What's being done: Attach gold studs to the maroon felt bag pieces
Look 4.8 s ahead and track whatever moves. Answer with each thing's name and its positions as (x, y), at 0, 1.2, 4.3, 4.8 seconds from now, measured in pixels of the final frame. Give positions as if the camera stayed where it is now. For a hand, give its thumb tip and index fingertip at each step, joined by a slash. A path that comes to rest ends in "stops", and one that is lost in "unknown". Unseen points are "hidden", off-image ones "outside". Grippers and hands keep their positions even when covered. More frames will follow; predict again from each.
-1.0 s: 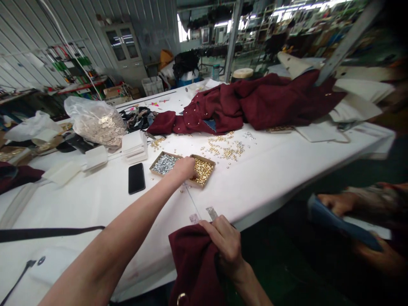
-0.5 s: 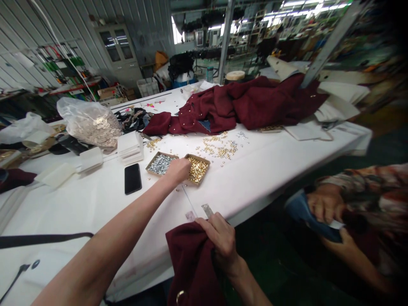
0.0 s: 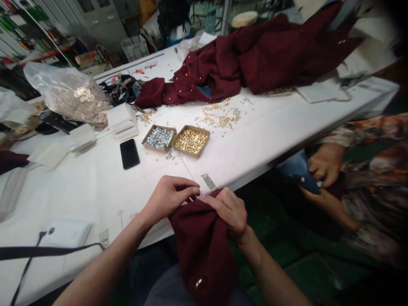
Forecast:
maroon felt bag piece with gold ring: (203, 247) (195, 287) (189, 304) (201, 292)
gold stud: hidden (180, 221) (178, 237) (177, 234)
left hand: (199, 190)/(200, 190) (177, 223)/(184, 223) (177, 238)/(184, 237) (174, 230)/(182, 232)
right hand: (210, 206)/(202, 199) (195, 221)/(185, 217) unknown

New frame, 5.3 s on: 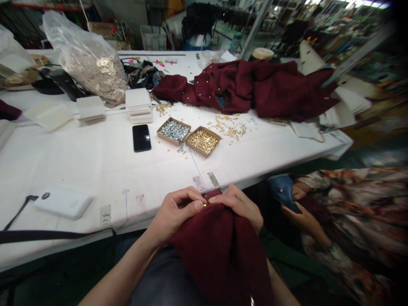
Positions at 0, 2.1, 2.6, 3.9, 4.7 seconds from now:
maroon felt bag piece with gold ring: (222, 251) (216, 183) (209, 192) (204, 185) (199, 182)
left hand: (205, 204)/(206, 207) (200, 224)/(201, 187) (187, 204)/(189, 204) (180, 204)/(183, 195) (173, 201)/(187, 185)

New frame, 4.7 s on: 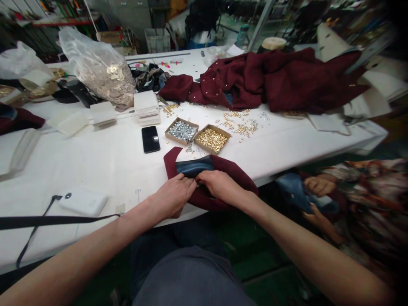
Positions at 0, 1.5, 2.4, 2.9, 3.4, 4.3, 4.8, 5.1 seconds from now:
maroon felt bag piece with gold ring: (209, 182) (212, 186) (211, 187) (209, 186) (200, 187) (209, 187) (203, 187) (205, 190)
left hand: (184, 201)/(197, 185) (183, 200)/(195, 196) (189, 198)/(193, 197) (191, 198)/(197, 191) (181, 197)/(196, 193) (191, 199)/(195, 191) (190, 204)/(193, 195) (190, 202)/(196, 191)
right hand: (204, 181)/(199, 184) (205, 185)/(199, 187) (204, 183)/(201, 186) (198, 186)/(195, 188) (202, 188)/(195, 187) (199, 184)/(199, 185) (199, 174)/(195, 168) (195, 171)/(179, 155)

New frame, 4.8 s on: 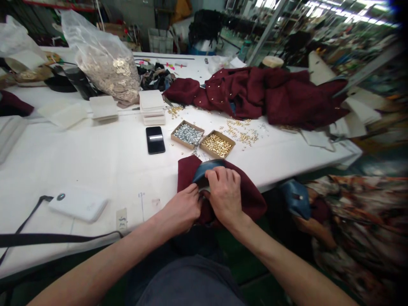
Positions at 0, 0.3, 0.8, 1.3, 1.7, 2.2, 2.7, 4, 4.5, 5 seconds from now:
maroon felt bag piece with gold ring: (214, 194) (216, 197) (220, 202) (221, 205) (224, 215) (251, 237) (270, 263) (294, 258) (274, 238) (262, 226)
left hand: (199, 211)/(201, 202) (199, 210)/(205, 197) (214, 227)/(205, 192) (196, 200)/(194, 200) (211, 214)/(208, 207) (209, 212)/(215, 205) (225, 225)/(241, 216) (238, 229)/(262, 223) (243, 162)/(246, 159) (223, 151)/(219, 148)
right hand: (211, 181)/(207, 174) (206, 177)/(190, 160) (201, 182)/(197, 179) (203, 185)/(196, 182) (206, 194)/(202, 191) (234, 199)/(230, 203) (259, 215)/(252, 209) (280, 223)/(267, 219) unknown

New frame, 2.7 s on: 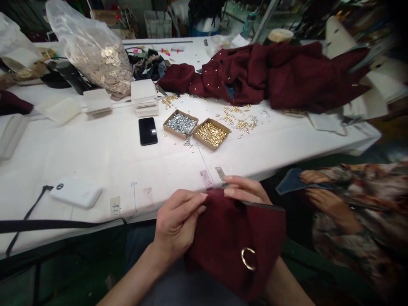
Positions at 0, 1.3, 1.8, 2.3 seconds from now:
maroon felt bag piece with gold ring: (235, 242) (257, 237) (248, 221) (243, 210)
left hand: (200, 209)/(212, 200) (210, 212)/(230, 205) (221, 148)/(225, 144) (215, 140)/(211, 136)
right hand: (234, 199)/(225, 193) (248, 205)/(234, 202) unknown

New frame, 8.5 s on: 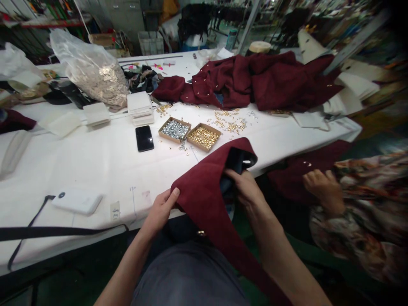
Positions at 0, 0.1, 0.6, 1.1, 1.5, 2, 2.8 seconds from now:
maroon felt bag piece with gold ring: (207, 200) (205, 199) (197, 179) (200, 180) (202, 179) (202, 178) (171, 195)
left hand: (178, 188)/(183, 198) (174, 185)/(180, 197) (166, 179)/(156, 172) (222, 169)/(205, 160) (210, 166)/(204, 159) unknown
right hand: (223, 166)/(222, 166) (220, 168)/(221, 168) (214, 168)/(240, 154) (215, 170)/(242, 146) (218, 172)/(232, 143) (233, 163)/(248, 143) (207, 171)/(200, 176)

